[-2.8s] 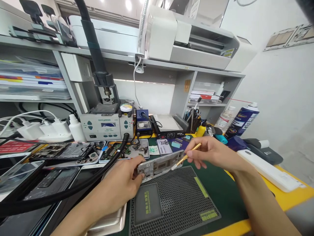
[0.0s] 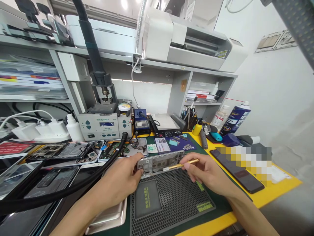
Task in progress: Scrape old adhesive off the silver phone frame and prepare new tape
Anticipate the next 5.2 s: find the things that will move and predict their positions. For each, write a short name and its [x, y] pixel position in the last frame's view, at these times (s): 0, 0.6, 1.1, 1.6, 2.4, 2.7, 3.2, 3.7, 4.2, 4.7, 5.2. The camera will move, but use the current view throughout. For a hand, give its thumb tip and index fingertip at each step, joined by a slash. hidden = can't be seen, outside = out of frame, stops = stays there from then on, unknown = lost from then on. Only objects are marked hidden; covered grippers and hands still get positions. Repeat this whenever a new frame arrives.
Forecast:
silver phone frame: [160, 164] [160, 164] [160, 163] [159, 164] [159, 164] [161, 169] [156, 175] [154, 178] stops
gold-handled craft knife: [180, 166] [180, 166] [180, 166] [180, 166] [186, 163] [189, 163] [188, 165] [186, 166] [187, 166] [186, 166] [188, 161]
left hand: [142, 168]/[143, 170] [142, 169]/[144, 171] [142, 168]/[143, 170] [141, 168]/[143, 170] [146, 169]/[150, 165] [148, 173]/[150, 165] [135, 179]/[136, 173] [133, 182]/[134, 174] [164, 182]/[158, 180] [163, 177]/[160, 185] [157, 167]/[154, 176]
right hand: [183, 164]/[181, 167] [183, 165]/[181, 169] [183, 165]/[181, 168] [183, 164]/[181, 168] [190, 159]/[187, 163] [192, 157]/[190, 161] [192, 158]/[190, 163] [189, 160]/[188, 165] [190, 160]/[187, 165] [190, 161]/[187, 164] [192, 157]/[188, 159]

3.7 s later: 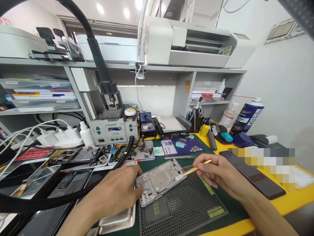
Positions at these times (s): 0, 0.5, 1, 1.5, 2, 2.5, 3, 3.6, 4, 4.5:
gold-handled craft knife: [193, 170] [194, 169] [193, 169] [194, 164] [195, 164] [190, 168] [178, 164] [170, 168] stops
clear adhesive film strip: hidden hidden hidden [158, 181] [154, 184] [144, 180] [146, 179] [149, 176] stops
left hand: [141, 185]/[141, 177] [171, 185]/[165, 184] [170, 181]/[167, 188] [163, 170]/[161, 179] [162, 166]/[157, 176] [155, 157]/[147, 169] [154, 158]/[148, 169] [157, 159]/[152, 167] [158, 160]/[153, 168] [158, 161]/[153, 170]
right hand: [196, 163]/[195, 168] [197, 163]/[195, 168] [197, 164]/[194, 168] [198, 160]/[195, 163] [198, 160]/[195, 162] [193, 160]/[192, 165] [172, 168]/[180, 171] [167, 160]/[169, 167] stops

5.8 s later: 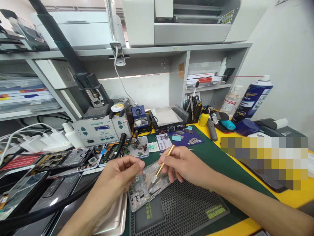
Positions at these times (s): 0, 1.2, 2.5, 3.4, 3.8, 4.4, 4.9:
gold-handled craft knife: [161, 167] [164, 168] [163, 167] [165, 171] [166, 183] [163, 195] [161, 196]
clear adhesive film strip: [139, 180] [139, 181] [139, 179] [136, 184] [137, 186] [135, 187] [134, 188]
left hand: [149, 161]/[143, 172] [148, 161]/[143, 171] [148, 160]/[143, 172] [146, 163]/[144, 175] stops
right hand: [162, 159]/[161, 167] [159, 168]/[162, 171] [159, 166]/[163, 170] [158, 170]/[161, 179] [160, 187]/[160, 197] [160, 195]/[154, 204] [158, 197]/[151, 207]

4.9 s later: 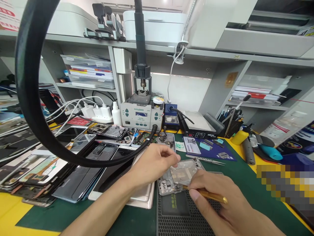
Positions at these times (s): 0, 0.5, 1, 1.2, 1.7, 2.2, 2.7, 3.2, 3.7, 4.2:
gold-handled craft knife: [203, 193] [204, 194] [203, 195] [204, 194] [202, 195] [202, 202] [201, 199] [203, 198] stops
right hand: [197, 192]/[193, 198] [199, 192]/[194, 200] [196, 192]/[193, 200] [198, 192]/[195, 201] [196, 192]/[193, 202] [197, 197]/[193, 209] [195, 195]/[192, 207] [195, 193]/[191, 203] [195, 195]/[192, 204] [195, 193]/[194, 205]

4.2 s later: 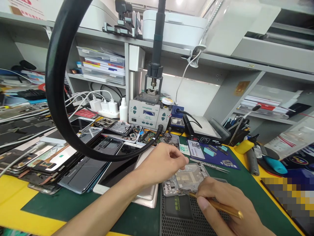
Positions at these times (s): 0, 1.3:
gold-handled craft knife: [213, 203] [238, 167]
clear adhesive film strip: [175, 179] [199, 173]
left hand: [189, 160]/[187, 168] [203, 173]/[193, 177]
right hand: [203, 197]/[203, 209] [240, 156]/[235, 169]

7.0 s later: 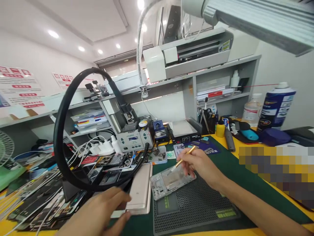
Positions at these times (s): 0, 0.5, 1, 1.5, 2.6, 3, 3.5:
gold-handled craft knife: [184, 158] [187, 158] [184, 164] [186, 166] [186, 169] [185, 164] [196, 175]
left hand: [129, 216]/[132, 214] [158, 198]/[163, 170] [157, 194]/[164, 168] [156, 194]/[164, 169] [157, 194]/[165, 169] [155, 193]/[164, 169] [156, 191]/[166, 171]
right hand: [178, 154]/[181, 163] [180, 150]/[181, 159] [181, 159]/[183, 166] [180, 166]/[184, 172] [179, 167]/[185, 176] [179, 167]/[184, 174] [191, 169]/[196, 178]

